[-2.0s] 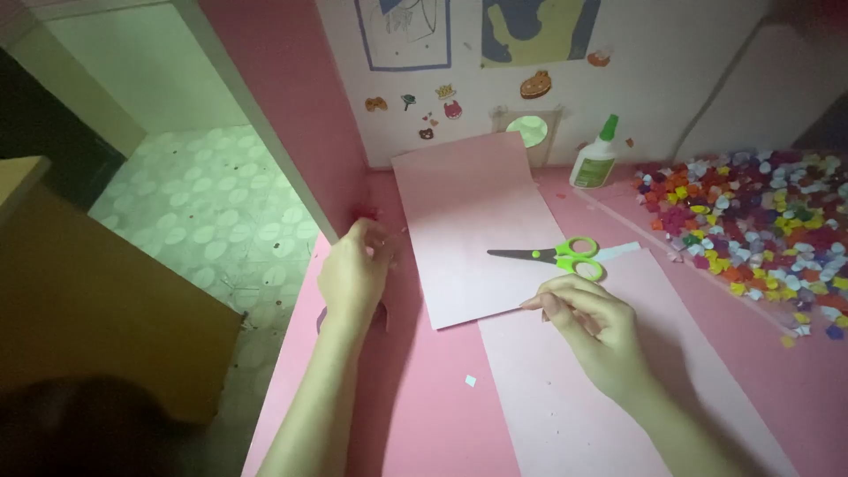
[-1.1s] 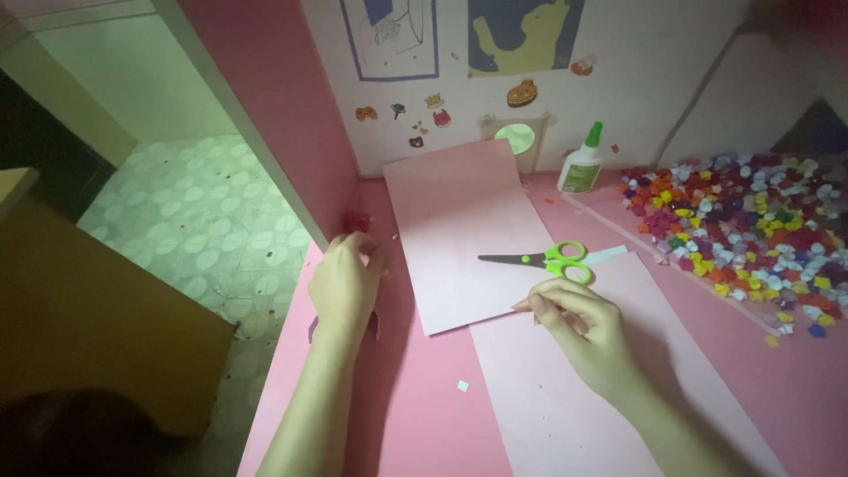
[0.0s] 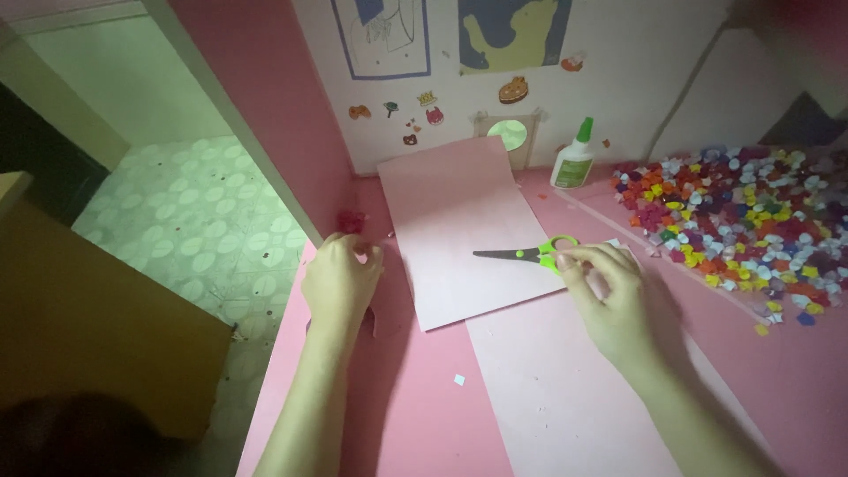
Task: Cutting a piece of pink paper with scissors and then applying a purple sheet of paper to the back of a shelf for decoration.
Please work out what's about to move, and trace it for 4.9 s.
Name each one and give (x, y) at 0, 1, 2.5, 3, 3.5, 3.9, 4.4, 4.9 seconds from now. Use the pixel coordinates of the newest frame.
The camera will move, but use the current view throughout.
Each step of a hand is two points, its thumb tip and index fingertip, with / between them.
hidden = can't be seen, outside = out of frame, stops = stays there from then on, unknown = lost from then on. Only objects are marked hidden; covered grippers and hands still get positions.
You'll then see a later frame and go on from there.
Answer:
green-handled scissors: (535, 254) (532, 257) (583, 210) (580, 212) (547, 233) (546, 235) (548, 234) (583, 205)
pink sheet of paper: (462, 229) (462, 229) (462, 229) (462, 229) (462, 229) (475, 228) (484, 230) (500, 209)
left hand: (372, 254)/(368, 255) (379, 252)/(374, 236) (389, 243)/(385, 226) (412, 258)/(400, 273) (409, 254)/(395, 266) (429, 245)/(417, 245) (444, 271)/(435, 271) (450, 263)/(447, 261)
right hand: (562, 263)/(562, 260) (555, 282)/(543, 260) (604, 239)/(602, 226) (600, 239)/(601, 223) (564, 254)/(564, 235) (567, 263)/(570, 243) (568, 258)/(572, 242) (606, 237)/(591, 217)

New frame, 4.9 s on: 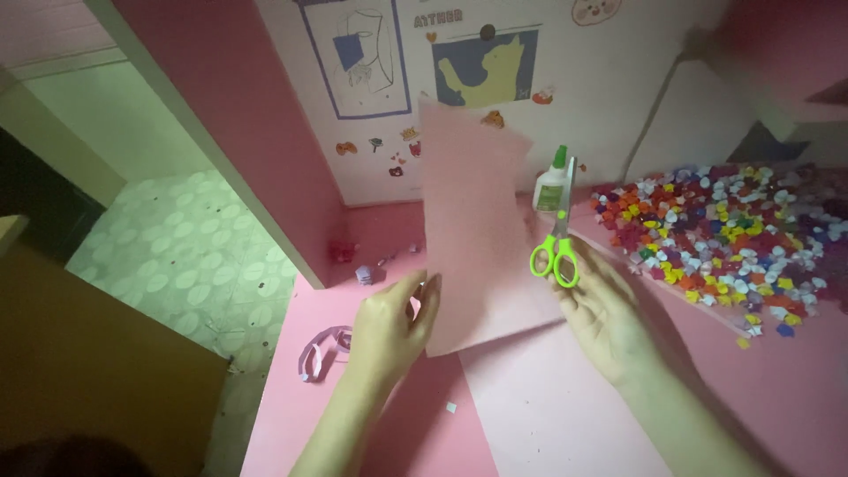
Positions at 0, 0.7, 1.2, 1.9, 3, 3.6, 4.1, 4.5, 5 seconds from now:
green-handled scissors: (560, 231) (564, 246) (547, 259) (572, 285) (593, 265) (606, 267) (606, 268) stops
pink sheet of paper: (480, 238) (413, 202) (402, 189) (405, 180) (439, 181) (442, 183) (440, 185) (444, 194) (443, 196)
left hand: (435, 292)/(434, 289) (356, 248)/(372, 266) (350, 244)/(368, 249) (342, 245)/(363, 245) (380, 263)/(378, 296) (382, 258)/(384, 288) (379, 257)/(389, 279) (385, 260)/(394, 285) (380, 255)/(387, 282)
right hand: (583, 260)/(570, 241) (586, 270)/(558, 248) (560, 292)/(541, 260) (575, 293)/(559, 280) (565, 283)/(572, 263) (562, 276)/(585, 260) (563, 281)/(586, 255) (562, 280)/(585, 262) (554, 285)/(579, 266)

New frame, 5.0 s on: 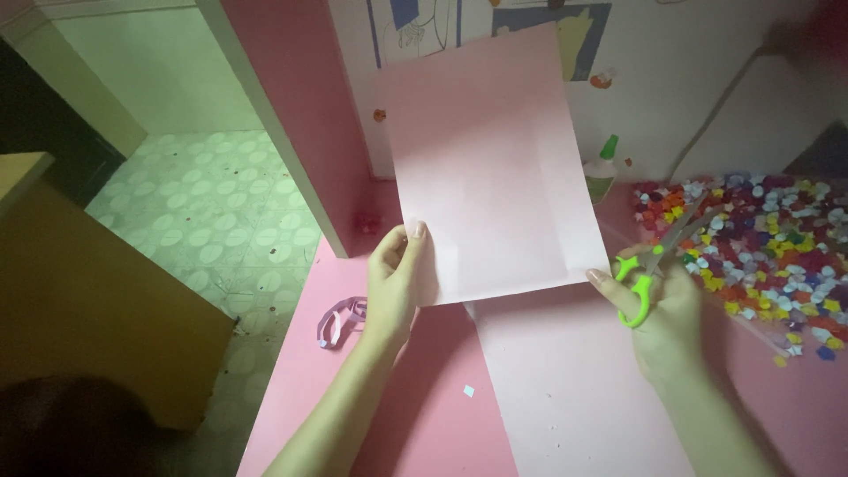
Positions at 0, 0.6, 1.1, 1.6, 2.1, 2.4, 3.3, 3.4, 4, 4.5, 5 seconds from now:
green-handled scissors: (648, 270) (646, 272) (633, 269) (613, 262) (651, 276) (649, 270) (664, 267) (666, 269) (641, 279) stops
pink sheet of paper: (489, 172) (489, 165) (479, 179) (462, 198) (504, 211) (529, 186) (519, 223) (524, 231) (502, 278) (508, 257) (508, 270)
left hand: (419, 226)/(422, 255) (414, 231)/(417, 261) (408, 225)/(422, 241) (390, 226)/(406, 224) (443, 258)/(440, 265) (449, 265)/(453, 263) (444, 239)/(432, 277) (444, 238)/(424, 275) (442, 241)/(437, 224) (437, 244)/(427, 230) (450, 246)/(417, 202)
right hand: (593, 278)/(624, 261) (592, 277)/(621, 265) (591, 275)/(604, 267) (614, 277)/(606, 241) (606, 274)/(613, 268) (594, 279)/(618, 270) (609, 267)/(626, 254) (610, 266)/(628, 250) (585, 290)/(595, 265) (595, 282)/(612, 258) (590, 276)/(609, 252)

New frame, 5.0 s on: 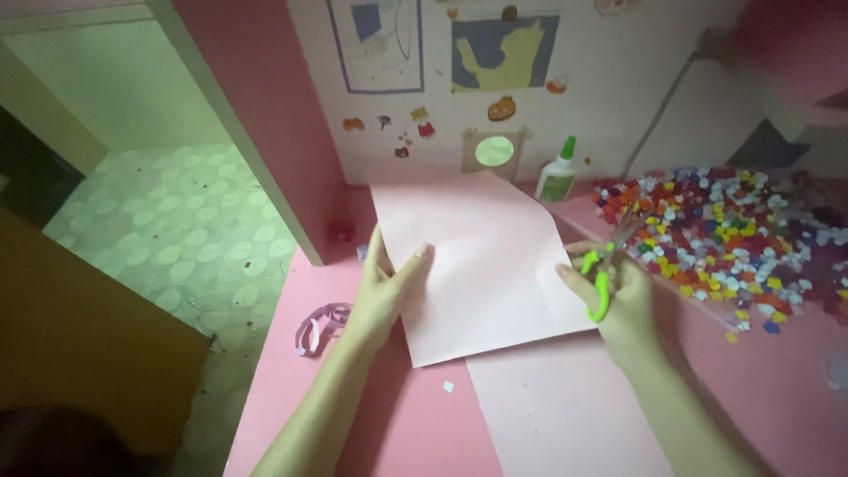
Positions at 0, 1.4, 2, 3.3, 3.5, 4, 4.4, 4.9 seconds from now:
green-handled scissors: (607, 265) (605, 270) (624, 262) (593, 253) (580, 257) (565, 297) stops
pink sheet of paper: (481, 268) (489, 267) (505, 239) (472, 212) (442, 207) (399, 176) (394, 172) (415, 178)
left hand: (424, 247)/(390, 207) (419, 249)/(419, 229) (417, 248)/(426, 243) (396, 236)/(401, 252) (371, 231)/(383, 242) (345, 211)/(330, 260) (341, 213)/(326, 261) (362, 218)/(349, 266)
right hand: (558, 269)/(573, 245) (556, 273)/(580, 259) (562, 260)/(592, 255) (566, 255)/(568, 246) (569, 268)/(557, 257) (574, 304)/(537, 319) (569, 307)/(549, 325) (572, 308)/(547, 326)

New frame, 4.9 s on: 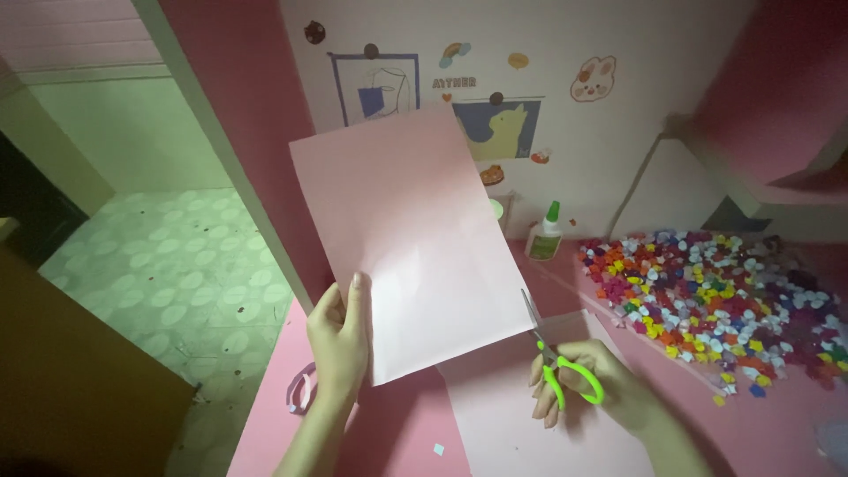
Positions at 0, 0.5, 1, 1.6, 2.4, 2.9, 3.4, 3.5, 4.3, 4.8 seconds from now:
pink sheet of paper: (408, 241) (406, 242) (404, 240) (403, 240) (401, 241) (402, 240) (404, 241) (407, 244) (411, 243) (426, 254)
left hand: (357, 278)/(342, 325) (359, 276)/(343, 324) (360, 272)/(338, 323) (356, 274)/(337, 320) (355, 274)/(338, 322) (355, 272)/(334, 320) (354, 272)/(333, 321) (356, 272)/(337, 321) (366, 275)/(344, 321) (380, 280)/(352, 325)
right hand: (557, 372)/(535, 388) (553, 374)/(536, 386) (550, 378)/(536, 384) (541, 382)/(538, 388) (562, 362)/(536, 389) (546, 391)/(536, 393) (544, 384)/(535, 389) (539, 391)/(527, 383) (559, 358)/(523, 374) (556, 372)/(535, 381)

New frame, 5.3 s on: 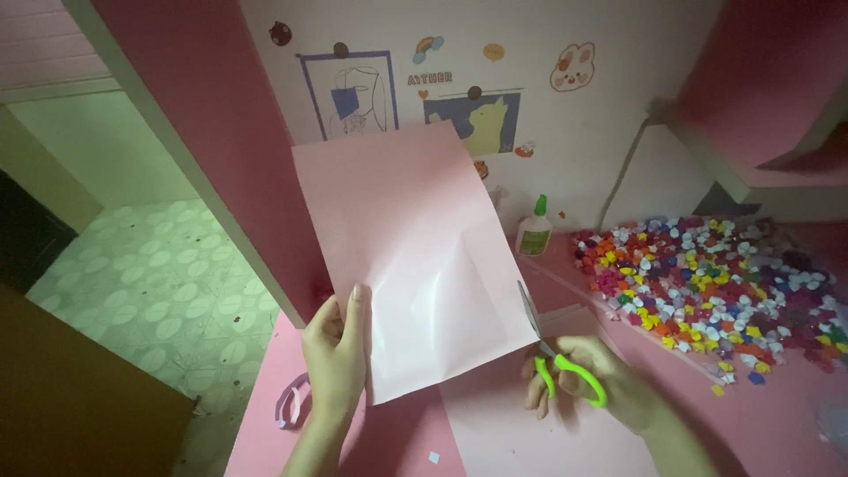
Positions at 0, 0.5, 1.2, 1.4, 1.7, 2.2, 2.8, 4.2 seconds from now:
pink sheet of paper: (412, 260) (415, 264) (412, 250) (410, 248) (414, 253) (414, 252) (412, 250) (406, 244)

